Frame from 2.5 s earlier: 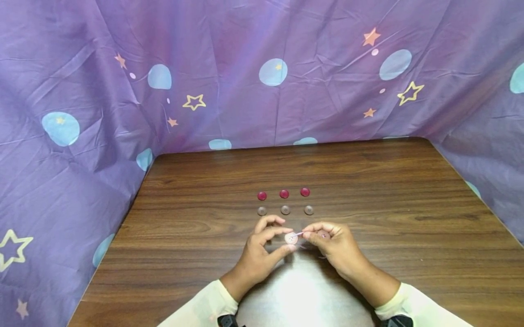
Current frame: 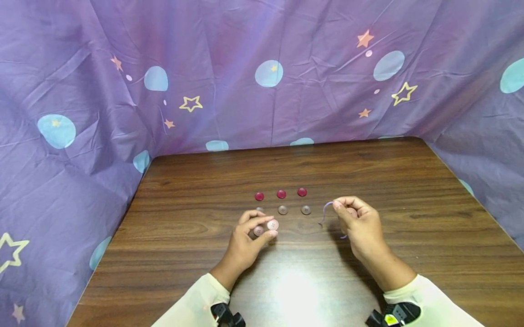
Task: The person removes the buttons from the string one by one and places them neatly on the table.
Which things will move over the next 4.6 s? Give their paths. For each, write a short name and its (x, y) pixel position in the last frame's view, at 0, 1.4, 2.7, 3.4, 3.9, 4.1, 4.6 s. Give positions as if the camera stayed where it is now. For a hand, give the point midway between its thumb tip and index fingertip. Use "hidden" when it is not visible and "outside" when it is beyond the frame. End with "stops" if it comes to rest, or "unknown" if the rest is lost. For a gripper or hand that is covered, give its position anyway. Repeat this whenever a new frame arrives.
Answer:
light pink button: (273, 224) (277, 227) (284, 227) (284, 228) (286, 229) stops
light pink button: hidden (348, 210) hidden (343, 214) (341, 216) stops
lilac string: (327, 204) (332, 204) (331, 217) (332, 219) stops
left hand: (283, 225) (285, 227) (293, 226) (293, 226) stops
right hand: (340, 203) (344, 205) (341, 214) (342, 213) (341, 215) stops

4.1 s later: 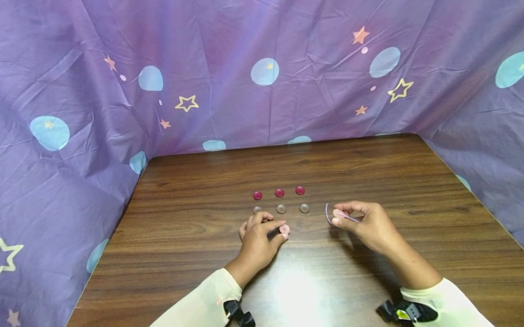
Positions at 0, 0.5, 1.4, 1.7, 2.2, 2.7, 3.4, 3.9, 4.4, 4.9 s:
left hand: (294, 228) (294, 228) (294, 228) (294, 228) (294, 228) (294, 229) (295, 228) (294, 227) (296, 224) (304, 223)

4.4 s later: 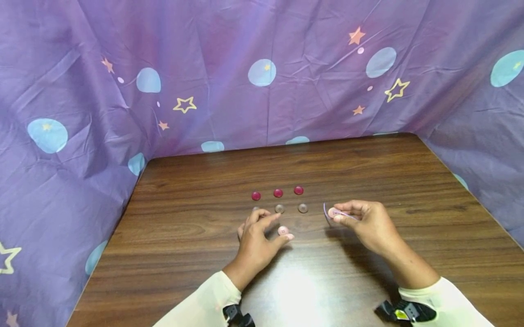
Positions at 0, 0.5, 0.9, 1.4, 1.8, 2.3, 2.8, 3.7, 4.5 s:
lilac string: (327, 216) (326, 216) (336, 211) (338, 211) (338, 211) (338, 209) (338, 209) (335, 208) (339, 205)
left hand: (294, 224) (302, 223) (313, 218) (321, 211) (326, 206) (336, 207) (339, 209) (335, 212) (333, 214)
right hand: (337, 211) (338, 209) (337, 209) (338, 209) (338, 209) (339, 209) (341, 208) (344, 206) (352, 201)

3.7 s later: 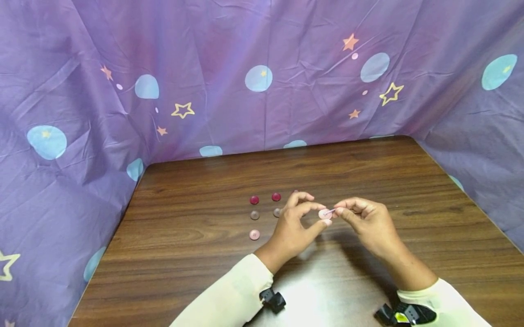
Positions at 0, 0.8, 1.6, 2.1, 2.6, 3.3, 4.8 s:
light pink button: (325, 214) (322, 215) (323, 218) (322, 218) (321, 219) (310, 219) (302, 227)
lilac string: (332, 211) (336, 208) (347, 201) (353, 197) (376, 186) stops
left hand: (332, 215) (330, 216) (331, 218) (331, 220) (330, 220) (318, 218) (310, 225)
right hand: (341, 208) (349, 203) (364, 192) (373, 187) (386, 183) stops

